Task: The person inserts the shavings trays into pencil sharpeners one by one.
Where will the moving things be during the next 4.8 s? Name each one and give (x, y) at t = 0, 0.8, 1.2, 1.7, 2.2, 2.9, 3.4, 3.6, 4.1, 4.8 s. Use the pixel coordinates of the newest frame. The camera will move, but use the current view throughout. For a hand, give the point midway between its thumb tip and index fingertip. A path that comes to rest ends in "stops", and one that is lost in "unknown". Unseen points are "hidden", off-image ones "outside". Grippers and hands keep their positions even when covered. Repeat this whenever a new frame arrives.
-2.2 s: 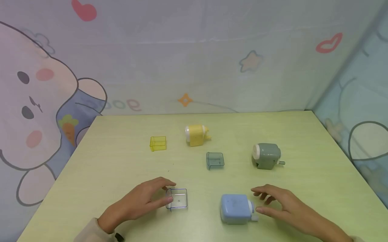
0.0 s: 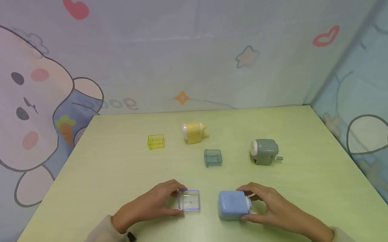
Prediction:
clear shavings tray: (189, 200) (194, 202) (197, 202) (203, 204) (205, 205) (208, 205) (209, 205) (211, 204) stops
left hand: (190, 196) (195, 198) (198, 198) (203, 200) (205, 200) (208, 200) (210, 199) (211, 199) unknown

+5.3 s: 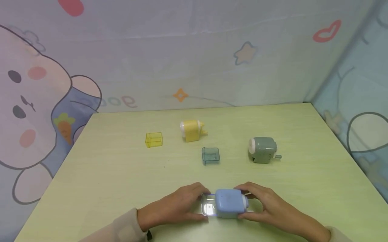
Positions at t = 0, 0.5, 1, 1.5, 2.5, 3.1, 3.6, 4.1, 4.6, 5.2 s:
left hand: (213, 199) (216, 199) (217, 199) (219, 199) (223, 199) (225, 199) (225, 200) (224, 200) (216, 192) (210, 182)
right hand: (238, 196) (238, 196) (237, 196) (237, 196) (237, 196) (237, 197) (237, 196) (240, 195) (252, 190) (262, 181)

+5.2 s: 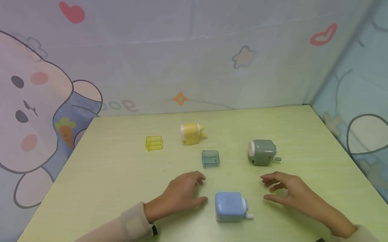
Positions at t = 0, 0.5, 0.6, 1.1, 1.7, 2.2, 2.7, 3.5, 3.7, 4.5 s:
translucent green shavings tray: (210, 159) (210, 159) (210, 159) (210, 159) (210, 159) (210, 159) (210, 159) (211, 158) (212, 158) (220, 157)
left hand: (210, 184) (205, 174) (204, 172) (203, 165) (204, 159) (206, 156) (209, 154) (210, 155) (211, 155) (218, 155)
right hand: (262, 183) (274, 171) (274, 169) (277, 163) (277, 154) (272, 151) (268, 148) stops

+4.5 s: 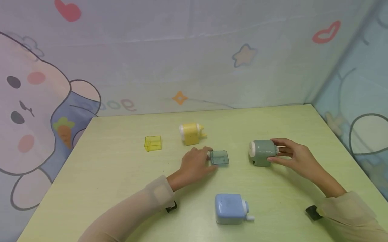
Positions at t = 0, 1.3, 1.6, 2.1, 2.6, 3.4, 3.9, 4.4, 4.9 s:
translucent green shavings tray: (219, 158) (231, 157) (233, 157) (237, 156) (240, 155) (243, 155) (243, 155) stops
left hand: (218, 155) (228, 154) (230, 154) (235, 153) (237, 153) (240, 153) (241, 153) (243, 153) (246, 153)

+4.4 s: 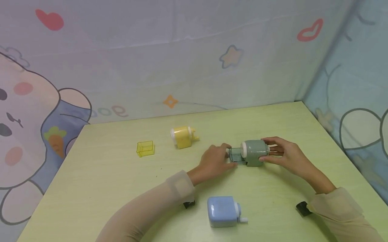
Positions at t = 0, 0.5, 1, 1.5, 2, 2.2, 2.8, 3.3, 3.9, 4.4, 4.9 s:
left hand: (236, 154) (238, 153) (239, 154) (242, 153) (245, 153) (246, 154) (246, 154) (247, 154) (247, 157) (241, 157) (233, 159)
right hand: (262, 147) (262, 147) (262, 147) (261, 147) (261, 148) (261, 148) (261, 148) (261, 147) (262, 148) (260, 146) (255, 142)

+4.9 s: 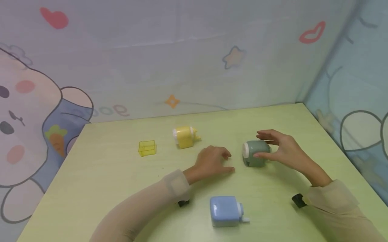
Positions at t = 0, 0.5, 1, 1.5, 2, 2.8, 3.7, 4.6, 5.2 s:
left hand: (234, 160) (226, 158) (215, 157) (207, 157) (200, 157) (186, 154) (164, 144) (154, 144) (150, 146)
right hand: (256, 142) (250, 136) (236, 134) (226, 135) (216, 135) (209, 136) (205, 135) (199, 131) (198, 131)

